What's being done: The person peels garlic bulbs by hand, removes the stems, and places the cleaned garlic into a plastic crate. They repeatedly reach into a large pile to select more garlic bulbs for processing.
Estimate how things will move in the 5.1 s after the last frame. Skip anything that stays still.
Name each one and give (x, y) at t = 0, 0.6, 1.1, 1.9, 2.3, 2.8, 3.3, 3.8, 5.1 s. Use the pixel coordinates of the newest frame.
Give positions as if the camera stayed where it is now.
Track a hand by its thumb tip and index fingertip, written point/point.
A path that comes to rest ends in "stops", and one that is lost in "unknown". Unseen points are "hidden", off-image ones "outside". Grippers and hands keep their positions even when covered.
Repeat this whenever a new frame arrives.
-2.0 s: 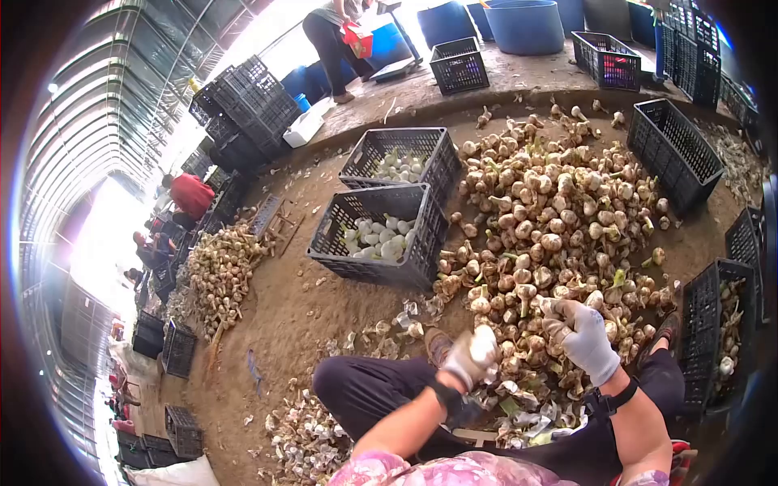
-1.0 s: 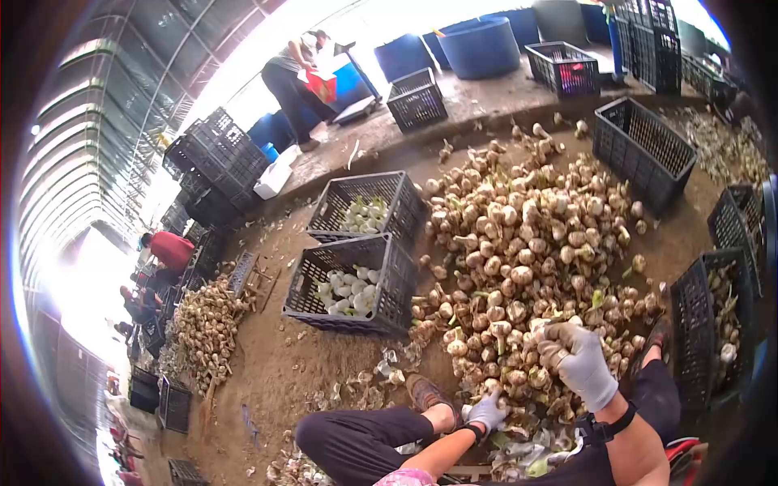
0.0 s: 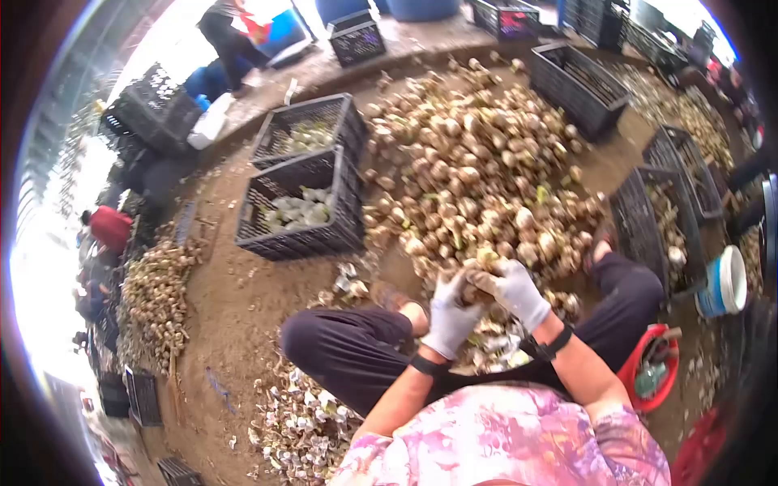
garlic bulb with short green stem: (474, 284) (476, 283) (480, 284) (491, 291) (471, 287) (470, 289) (474, 297) (459, 291) (459, 288)
left hand: (490, 301)/(476, 268) (492, 298)/(463, 255) (489, 294)/(471, 255) (474, 271)/(488, 266) (464, 265)/(497, 266) (450, 290)/(480, 279) (456, 279)/(480, 280) (441, 276)/(461, 266) (453, 270)/(455, 263)
right hand: (476, 280)/(476, 277) (486, 276)/(481, 271) (492, 287)/(485, 275) (505, 283)/(498, 281) (480, 285)/(475, 275) (514, 256)/(509, 249) (489, 288)/(485, 275) (494, 259)/(491, 263) (527, 225)/(536, 213)

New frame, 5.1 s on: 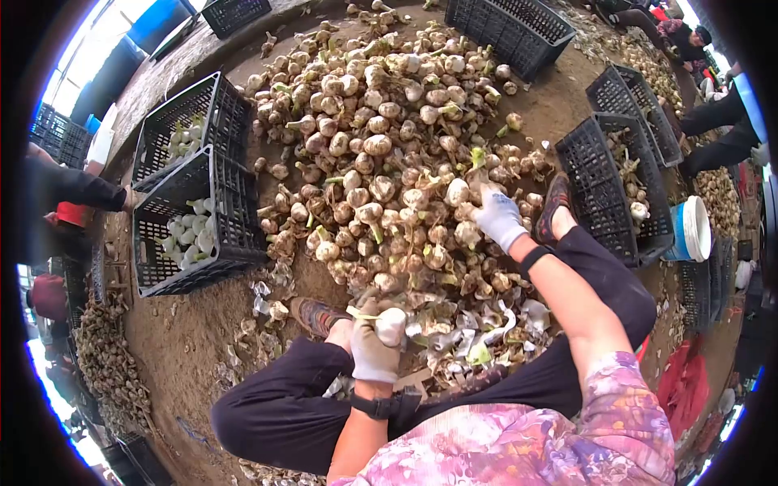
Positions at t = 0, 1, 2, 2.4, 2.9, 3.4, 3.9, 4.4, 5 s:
garlic bulb with short green stem: (390, 326) (432, 362) (429, 385) (407, 380) (410, 398) (415, 402) (420, 404) (401, 382) (367, 366)
garlic bulb with long green stem: (459, 192) (430, 294) (418, 281) (410, 299) (424, 317) (421, 321) (411, 308) (395, 310) (352, 298)
left hand: (377, 305)/(377, 290) (447, 361)/(413, 318) (413, 358)/(401, 317) (379, 355)/(407, 335) (385, 363)/(421, 343) (414, 373)/(426, 348) (389, 391)/(420, 356) (362, 352)/(407, 330) (318, 344)/(361, 313)
right hand: (465, 206)/(475, 187) (413, 357)/(426, 317) (455, 310)/(449, 303) (450, 340)/(442, 335) (480, 334)/(474, 294) (451, 352)/(449, 344) (457, 348)/(451, 352) (427, 398)/(422, 397) (511, 351)/(512, 323)

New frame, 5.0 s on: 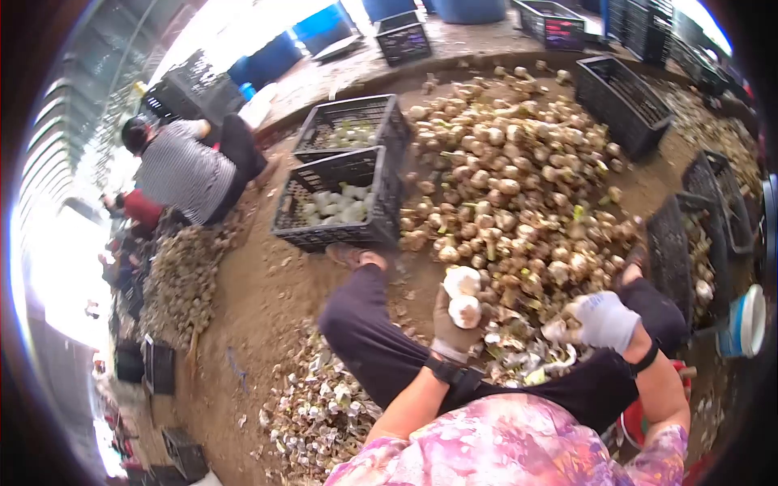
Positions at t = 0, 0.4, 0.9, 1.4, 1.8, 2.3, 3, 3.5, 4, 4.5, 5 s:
garlic bulb with short green stem: (464, 311) (355, 210) hidden hidden hidden hidden hidden hidden hidden hidden hidden
garlic bulb with long green stem: (462, 282) (358, 194) hidden hidden hidden hidden hidden hidden hidden hidden hidden
garlic bulb with thick green stem: hidden hidden hidden hidden hidden hidden (467, 299) (507, 281) (518, 309) (506, 307) (485, 303)
left hand: (439, 282)/(476, 271) (351, 224)/(351, 205) (349, 360)/(348, 353) (363, 411)/(366, 409) (398, 290)/(402, 281) (531, 311)/(540, 301) (477, 318)/(488, 309) (517, 270)/(518, 268) (528, 330)/(512, 286) (513, 312)/(507, 290) (463, 295)/(485, 291)
right hand: (566, 332)/(572, 314) (559, 254)/(555, 231) (514, 294)/(503, 279) (528, 292)/(525, 275) (595, 221)/(590, 209) (618, 227)/(614, 212) (616, 229)/(612, 217) (518, 296)/(516, 277) (516, 301)/(518, 296) stops

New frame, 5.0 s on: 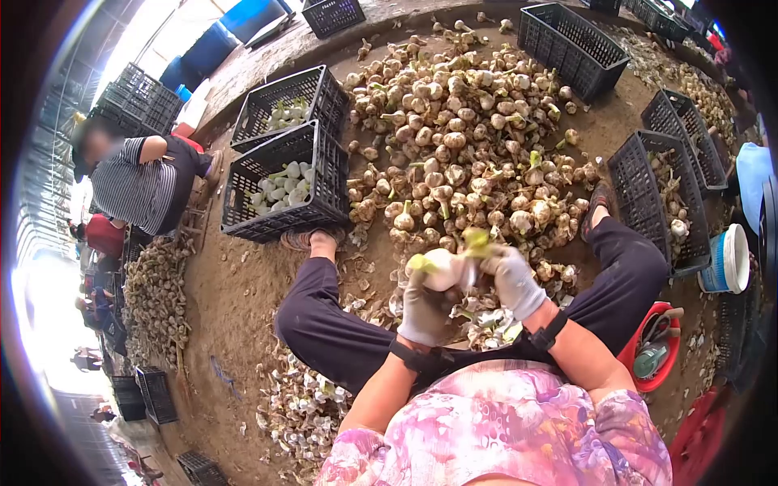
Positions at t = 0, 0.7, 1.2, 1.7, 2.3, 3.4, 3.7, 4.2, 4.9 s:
garlic bulb with thick green stem: (441, 269) (430, 281) (438, 289) (417, 285) (368, 277) hidden hidden hidden hidden
round garlic bulb with stubby stem: hidden hidden hidden hidden hidden (412, 271) (421, 259) (451, 249) (449, 278)
left hand: (415, 264)/(440, 255) (415, 278)/(432, 262) (428, 288)/(437, 267) (400, 274)/(415, 260) (355, 267)/(373, 251) (413, 268)/(406, 265) (429, 253)/(419, 250) (464, 270)/(436, 237) (466, 288)/(442, 253)
right hand: (480, 259)/(471, 255) (446, 289)/(448, 256) (454, 281)/(447, 267) (462, 256)/(459, 252) (447, 285)/(438, 268) (525, 140)/(515, 137) (520, 151)/(513, 150) (440, 239)/(439, 236) (467, 259)/(455, 252)

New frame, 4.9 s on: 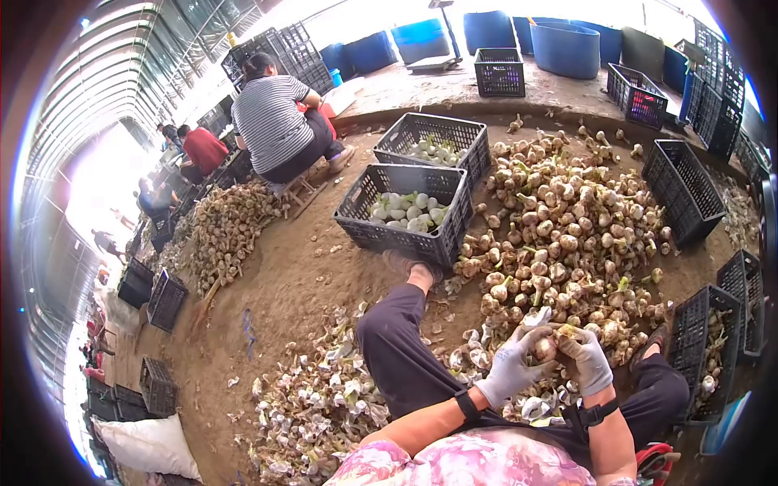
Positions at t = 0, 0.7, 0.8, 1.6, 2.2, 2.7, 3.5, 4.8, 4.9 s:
round garlic bulb with stubby stem: (542, 346) (545, 339) (537, 333) (516, 362) (507, 342) (497, 343) (483, 324) hidden hidden
bunch of loose garlic skins: hidden hidden hidden hidden hidden hidden (525, 382) (541, 373) (538, 377)
left hand: (551, 359)/(548, 324) (554, 344)/(549, 324) (522, 310)/(544, 324) (507, 341)/(525, 354) (482, 336)/(493, 326) (487, 334)/(496, 326) (465, 316)/(490, 314) (541, 398)/(558, 391) (543, 402)/(563, 394)
right hand: (563, 336)/(554, 329) (566, 341)/(554, 338) (558, 339)/(548, 341) (541, 360)/(548, 343) (528, 335)/(527, 334) (516, 345)/(515, 330) (559, 364)/(555, 346) (642, 268)/(637, 255) (640, 272)/(634, 261)

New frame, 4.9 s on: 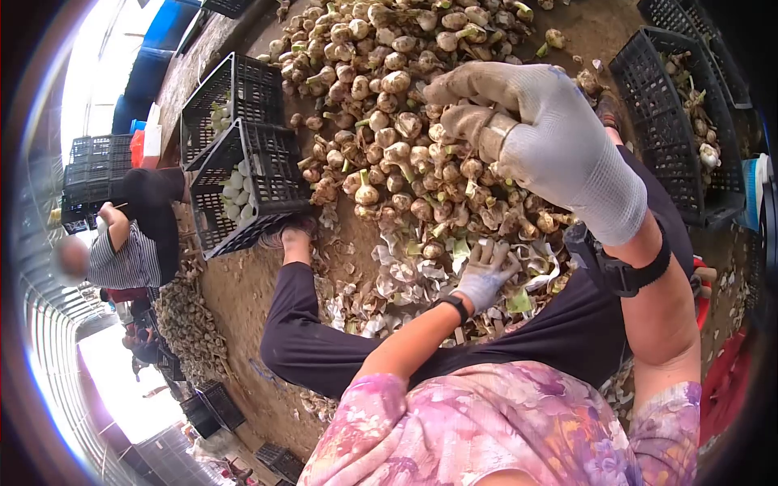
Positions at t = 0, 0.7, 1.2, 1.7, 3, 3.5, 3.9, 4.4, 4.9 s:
small garlic bulb with green stem: hidden (433, 251) (454, 268) (383, 277) (384, 309) (396, 314) (404, 298) (377, 311) (393, 324)
bunch of loose garlic skins: (468, 267) (354, 265) (338, 276) stops
left hand: (497, 286)/(516, 263) (413, 260)/(402, 261) (464, 270)/(460, 254) (406, 311)/(353, 268) (412, 343)/(372, 305) (412, 338)/(360, 312) (373, 294)/(414, 283) (344, 292)/(375, 288) (359, 295)/(408, 296)
right hand: (466, 112)/(441, 92) (464, 113)/(457, 97) (433, 182)/(416, 162) (379, 282)/(385, 257) (397, 314)/(389, 303) (421, 310)/(406, 306) (436, 291)/(418, 284) (401, 325)/(382, 308) (416, 256)/(397, 248)

